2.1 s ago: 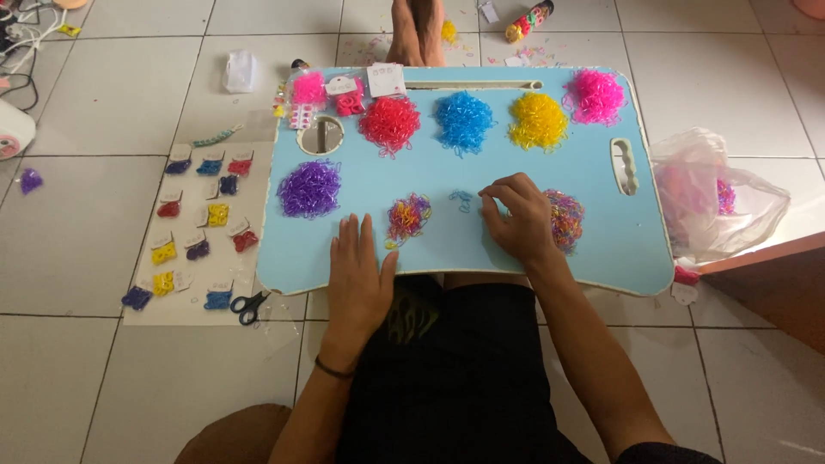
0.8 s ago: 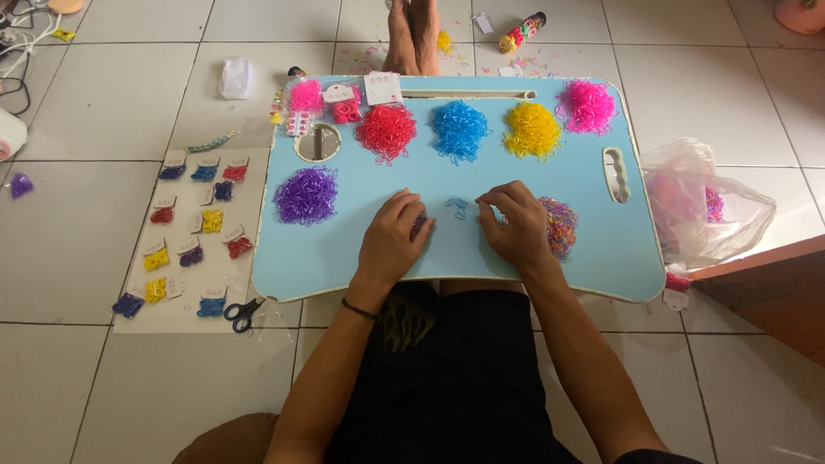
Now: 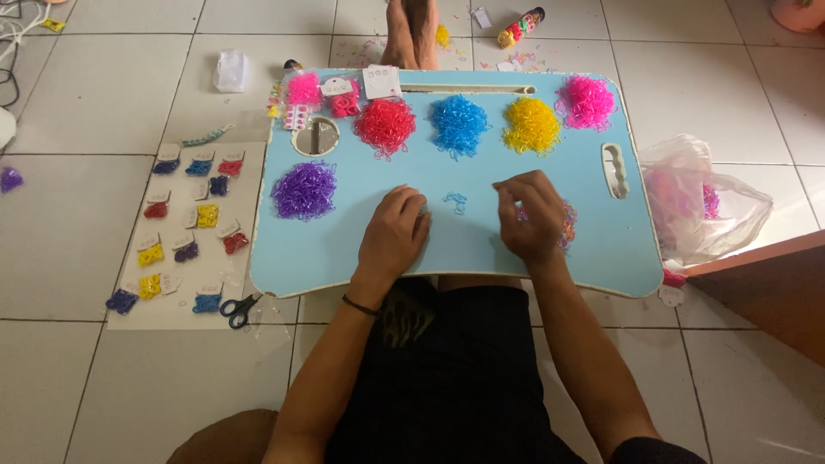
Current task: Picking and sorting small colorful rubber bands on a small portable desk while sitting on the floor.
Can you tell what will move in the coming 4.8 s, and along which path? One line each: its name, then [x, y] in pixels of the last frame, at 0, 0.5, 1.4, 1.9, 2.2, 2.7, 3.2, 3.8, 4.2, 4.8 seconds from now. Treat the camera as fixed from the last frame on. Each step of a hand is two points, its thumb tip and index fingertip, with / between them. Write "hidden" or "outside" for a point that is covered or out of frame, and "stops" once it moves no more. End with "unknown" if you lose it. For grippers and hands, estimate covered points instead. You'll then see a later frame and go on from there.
small bunch of blue rubber bands: [455, 202] [455, 202] [455, 202] [456, 202] [456, 202] [457, 202] [457, 152] hidden hidden hidden
larger pile of mixed-color rubber bands: [552, 223] [552, 223] [526, 214] [524, 216] [527, 215] [524, 216] [524, 216] [524, 216] [524, 216] [523, 224]
left hand: [431, 214]/[426, 202] [432, 215]/[427, 200] [429, 213]/[428, 197] [486, 215]/[491, 205] [495, 233]/[492, 225] [481, 230]/[479, 219] [483, 185]/[478, 174] [454, 160]/[461, 156] [479, 170]/[489, 165] [483, 233]/[499, 217]
right hand: [507, 188]/[494, 188] [548, 168]/[548, 152] [506, 225]/[522, 184] [530, 211]/[536, 185] [531, 211]/[535, 187] [531, 210]/[534, 192] [531, 212]/[534, 194] [531, 210]/[534, 198] [529, 213]/[532, 197] [510, 235]/[518, 204]

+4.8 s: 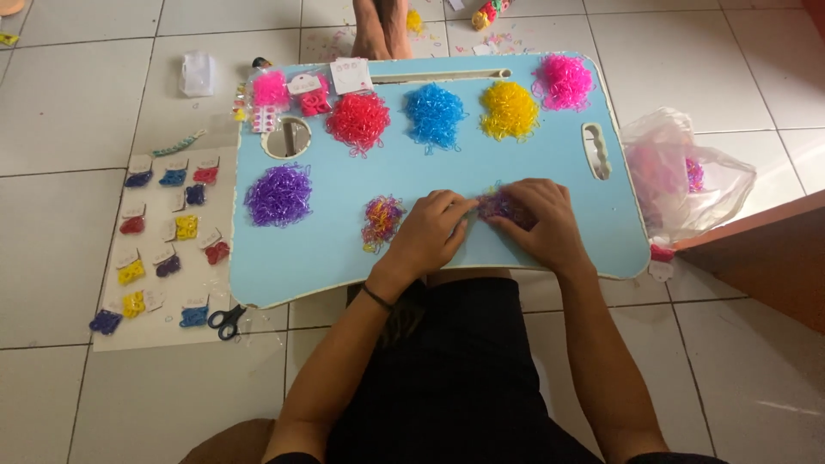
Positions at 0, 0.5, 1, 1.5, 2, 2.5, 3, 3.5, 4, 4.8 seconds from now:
right hand: [491, 221]/[498, 188] [495, 212]/[495, 194] [475, 218]/[487, 183] [475, 226]/[485, 191] [474, 223]/[487, 184] [479, 224]/[488, 200] [473, 232]/[480, 199] [472, 234]/[478, 202] [472, 232]/[479, 199] [477, 225]/[484, 198]

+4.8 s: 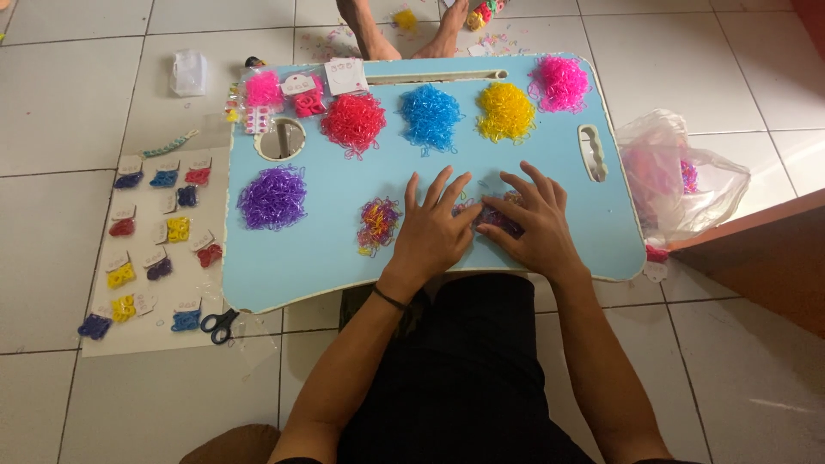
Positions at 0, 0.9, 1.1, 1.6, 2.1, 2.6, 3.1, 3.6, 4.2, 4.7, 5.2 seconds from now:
left hand: [467, 219]/[475, 206] [469, 215]/[475, 201] [464, 225]/[477, 210] [465, 218]/[471, 209] [456, 217]/[471, 203] [456, 217]/[472, 205] [443, 211]/[460, 210] [447, 211]/[463, 210] [450, 216]/[469, 204] stops
right hand: [476, 229]/[482, 202] [485, 220]/[493, 199] [483, 222]/[493, 202] [482, 222]/[487, 205] [484, 225]/[490, 211] [478, 230]/[479, 209] [476, 227]/[478, 204] [476, 236]/[475, 219] [474, 237]/[473, 220] [474, 232]/[476, 213] [486, 216]/[490, 207]

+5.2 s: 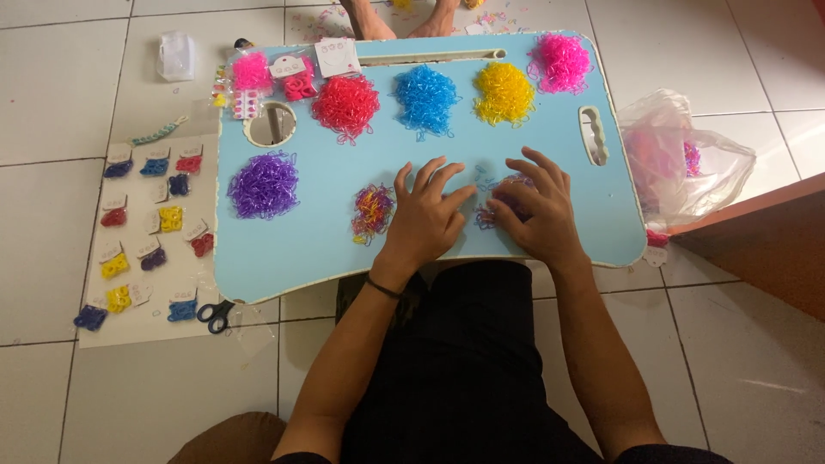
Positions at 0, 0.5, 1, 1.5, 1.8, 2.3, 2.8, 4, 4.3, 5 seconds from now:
left hand: [452, 206]/[475, 189] [436, 196]/[450, 181] [443, 201]/[438, 200] [435, 199]/[435, 195] [433, 203]/[426, 205] [430, 200]/[437, 196] [436, 195]/[434, 196] [479, 195]/[488, 183] [486, 166]/[496, 159] [478, 207]/[484, 192]
right hand: [487, 202]/[491, 193] [494, 198]/[496, 191] [495, 196]/[496, 189] [497, 194]/[496, 188] [497, 195]/[495, 190] [497, 195]/[497, 189] [496, 196]/[496, 190] [506, 190]/[505, 186] [508, 190]/[506, 188] [496, 198]/[499, 182]

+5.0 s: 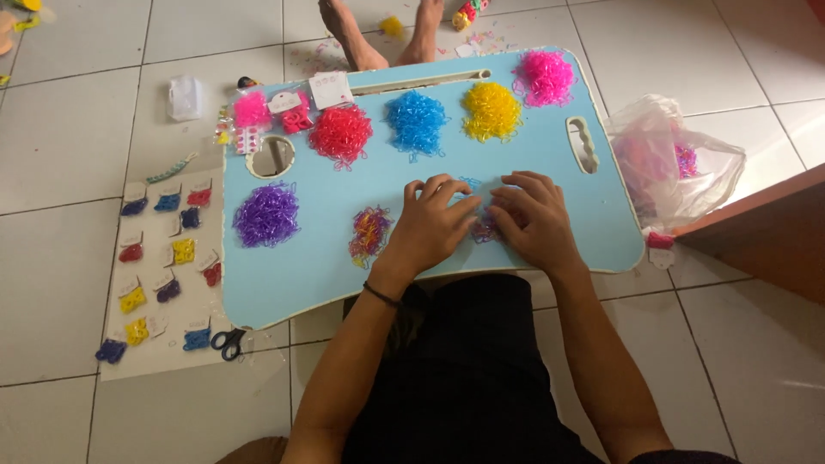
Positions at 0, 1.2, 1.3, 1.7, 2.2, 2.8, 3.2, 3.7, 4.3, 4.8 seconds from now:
left hand: [472, 218]/[478, 203] [478, 222]/[478, 198] [480, 226]/[483, 204] [477, 224]/[476, 211] [484, 233]/[486, 216] [485, 235]/[485, 210] [485, 232]/[479, 207] [483, 232]/[482, 213] [460, 216]/[466, 209] [452, 218]/[463, 208]
right hand: [489, 208]/[491, 193] [499, 212]/[496, 201] [497, 211]/[496, 201] [503, 208]/[500, 206] [503, 201]/[498, 209] [499, 204]/[495, 202] [501, 204]/[497, 199] [493, 209]/[486, 202] [490, 206]/[484, 201] [483, 215]/[471, 208]

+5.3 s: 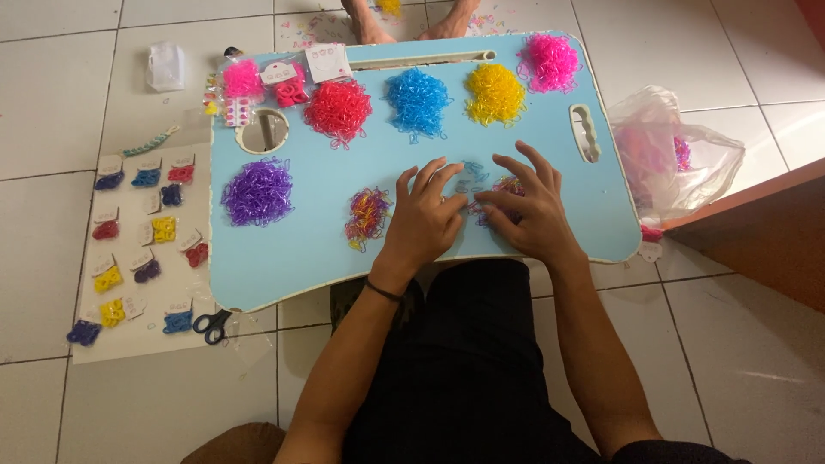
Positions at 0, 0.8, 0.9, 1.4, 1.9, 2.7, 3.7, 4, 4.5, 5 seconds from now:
left hand: [456, 204]/[465, 202] [469, 211]/[468, 203] [476, 222]/[476, 204] [473, 215]/[475, 209] [471, 216]/[468, 213] [467, 214]/[468, 210] [457, 209]/[464, 213] [457, 213]/[471, 207] [463, 211]/[477, 190] [464, 209]/[480, 185]
right hand: [485, 205]/[473, 194] [494, 195]/[487, 183] [496, 194]/[489, 182] [500, 191]/[492, 180] [501, 191]/[492, 180] [486, 212]/[481, 208] [491, 213]/[483, 205] [492, 212]/[484, 206] [488, 210]/[483, 201] [484, 212]/[484, 192]

